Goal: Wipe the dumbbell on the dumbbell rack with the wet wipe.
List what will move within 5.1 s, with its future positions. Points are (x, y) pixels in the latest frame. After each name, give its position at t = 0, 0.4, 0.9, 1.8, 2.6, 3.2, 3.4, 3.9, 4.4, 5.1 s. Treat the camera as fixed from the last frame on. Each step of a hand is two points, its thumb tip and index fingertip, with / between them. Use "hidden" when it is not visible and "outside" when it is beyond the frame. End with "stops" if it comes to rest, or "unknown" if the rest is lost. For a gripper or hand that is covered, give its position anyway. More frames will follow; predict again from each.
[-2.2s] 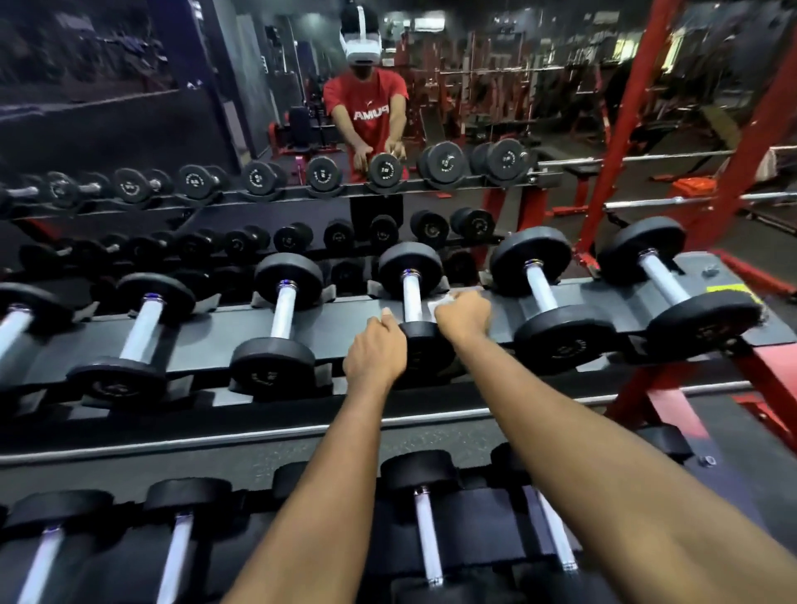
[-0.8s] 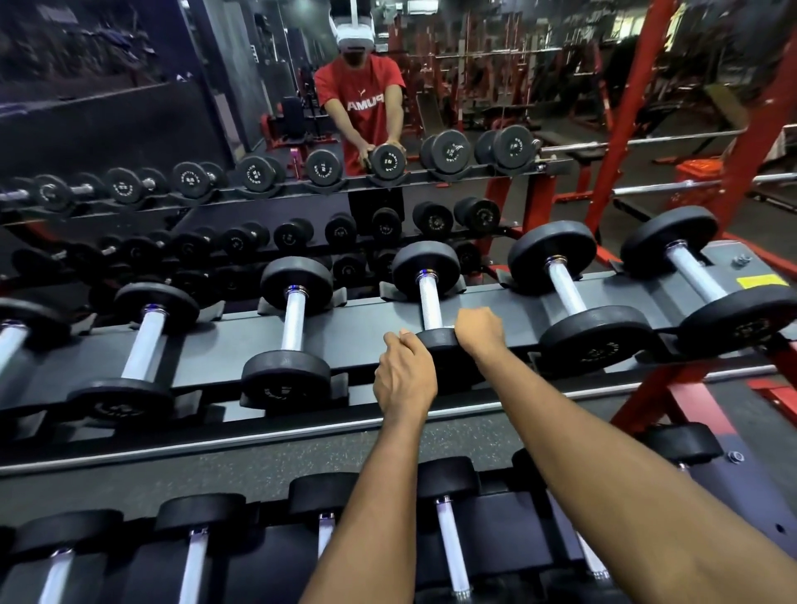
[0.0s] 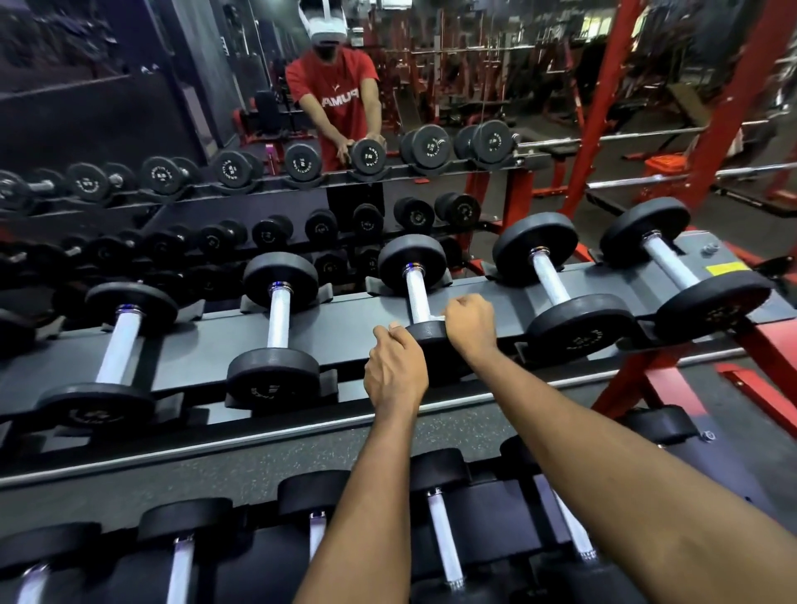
white wet wipe: (421, 314) (418, 315) (420, 297) hidden (417, 320) (448, 317) (459, 320) (439, 316) (424, 273) (399, 274)
right hand: (457, 309)/(456, 326) (421, 306)/(410, 313) (437, 293)/(412, 296) (424, 314)/(411, 337) (432, 315)/(416, 338) (457, 322)/(442, 329) (473, 326)/(460, 331) (445, 326)/(443, 324) (432, 268)/(422, 258) (410, 273)/(399, 276)

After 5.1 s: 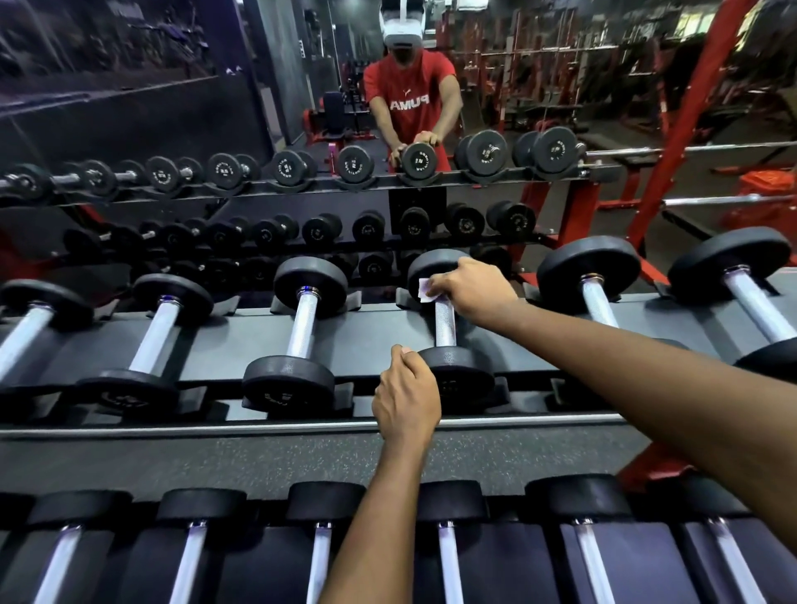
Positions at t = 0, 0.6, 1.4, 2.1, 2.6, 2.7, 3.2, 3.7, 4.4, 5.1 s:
white wet wipe: (427, 290) (427, 300) (438, 288) (454, 291) (431, 313) (427, 309) (431, 312) (451, 284) (443, 296) (436, 301)
right hand: (439, 290)/(427, 292) (440, 300)/(435, 307) (450, 297)/(435, 292) (465, 300)/(453, 286) (429, 290)/(441, 297) (428, 288)/(439, 293) (432, 285)/(455, 293) (448, 286)/(450, 287) (442, 307)/(439, 295) (440, 303)/(449, 321)

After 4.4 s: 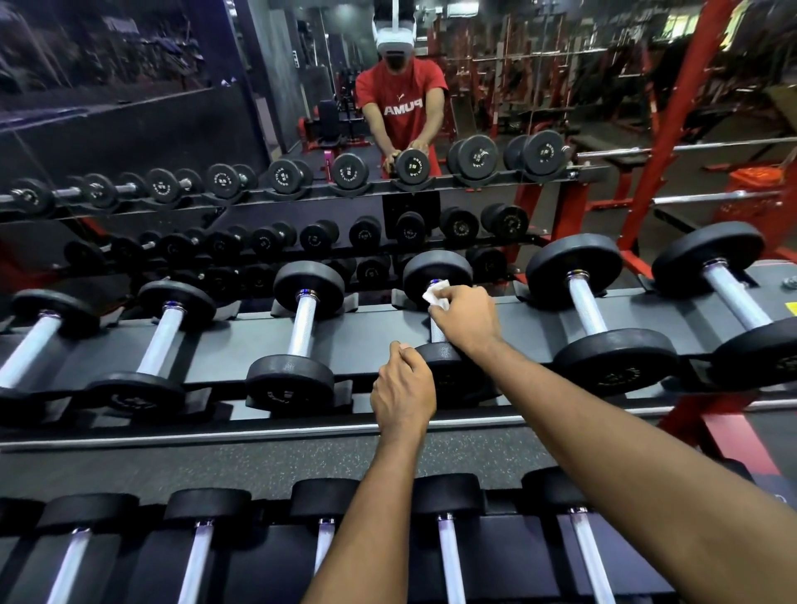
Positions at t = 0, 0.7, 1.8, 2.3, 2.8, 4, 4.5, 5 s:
white wet wipe: (436, 295) (429, 299) (427, 311) (425, 342) (438, 329) (426, 326) (429, 327) (457, 320)
right hand: (436, 305)/(433, 294) (433, 301)/(442, 318) (435, 298)/(453, 330) (438, 326)/(452, 337) (437, 319)/(445, 323) (433, 314)/(431, 337) (432, 318)/(438, 330) (442, 320)/(452, 316)

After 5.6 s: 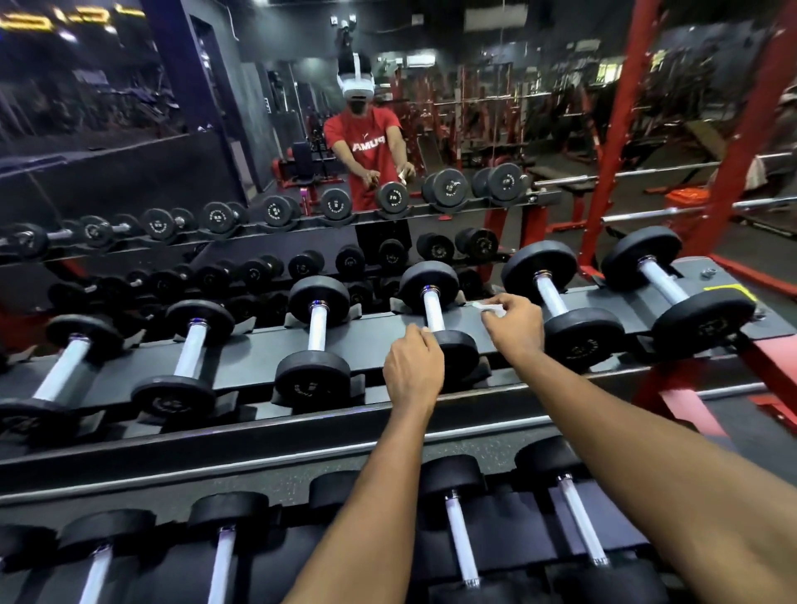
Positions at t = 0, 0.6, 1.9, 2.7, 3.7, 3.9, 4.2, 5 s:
white wet wipe: (488, 308) (605, 295) hidden hidden (554, 293) hidden hidden hidden
left hand: (422, 325)/(422, 343) (557, 319)/(550, 337) (541, 320)/(542, 337) (538, 318)/(548, 340) (530, 335)/(519, 330) (528, 328)/(522, 333) stops
right hand: (489, 313)/(484, 308) (608, 292)/(600, 295) (580, 310)/(575, 318) (578, 316)/(578, 321) (573, 292)/(551, 291) (565, 309)/(562, 321) (568, 307)/(570, 316) (575, 303)/(574, 317)

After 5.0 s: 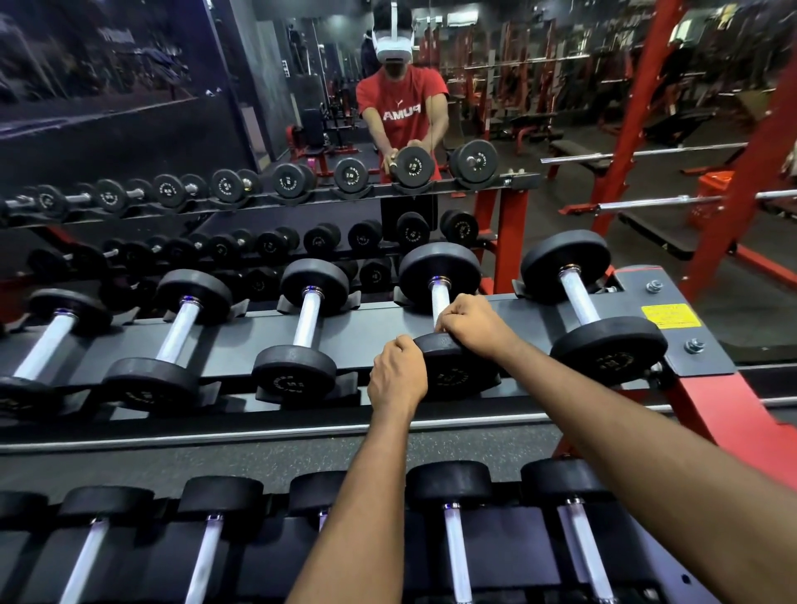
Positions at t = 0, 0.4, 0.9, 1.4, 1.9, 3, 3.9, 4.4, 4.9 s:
white wet wipe: hidden hidden hidden (465, 324) hidden hidden (426, 306) stops
right hand: (446, 324)/(440, 341) (448, 323)/(440, 340) (462, 321)/(467, 336) (478, 311)/(483, 310) (458, 321)/(458, 327) (448, 303)/(461, 326) (426, 314)/(432, 323) stops

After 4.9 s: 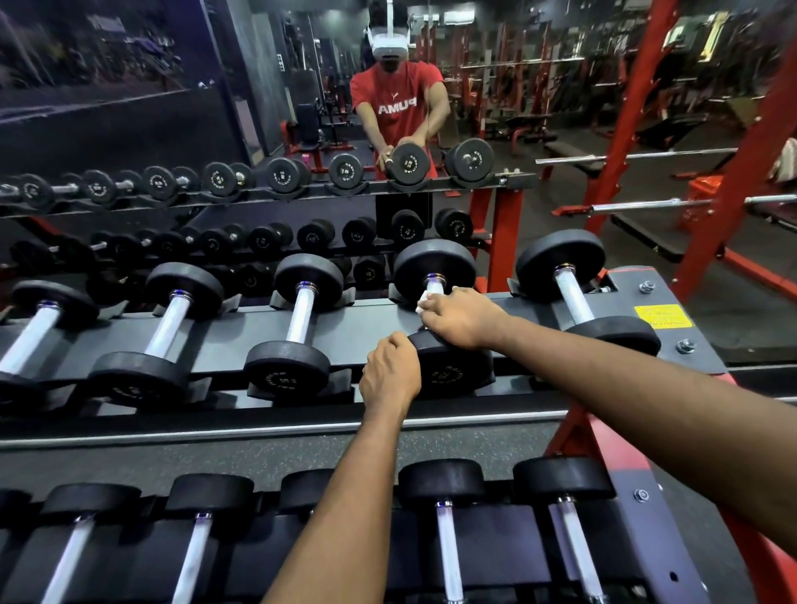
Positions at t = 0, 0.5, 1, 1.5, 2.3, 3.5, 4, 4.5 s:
white wet wipe: (425, 301) (428, 292) (435, 295) (427, 288) (427, 282) (437, 302) stops
right hand: (423, 315)/(429, 319) (423, 320)/(424, 288) (432, 317)/(434, 306) (420, 316)/(422, 278) (420, 313)/(421, 283) (420, 287)/(426, 292) (427, 284)/(440, 285) (429, 296)/(441, 293)

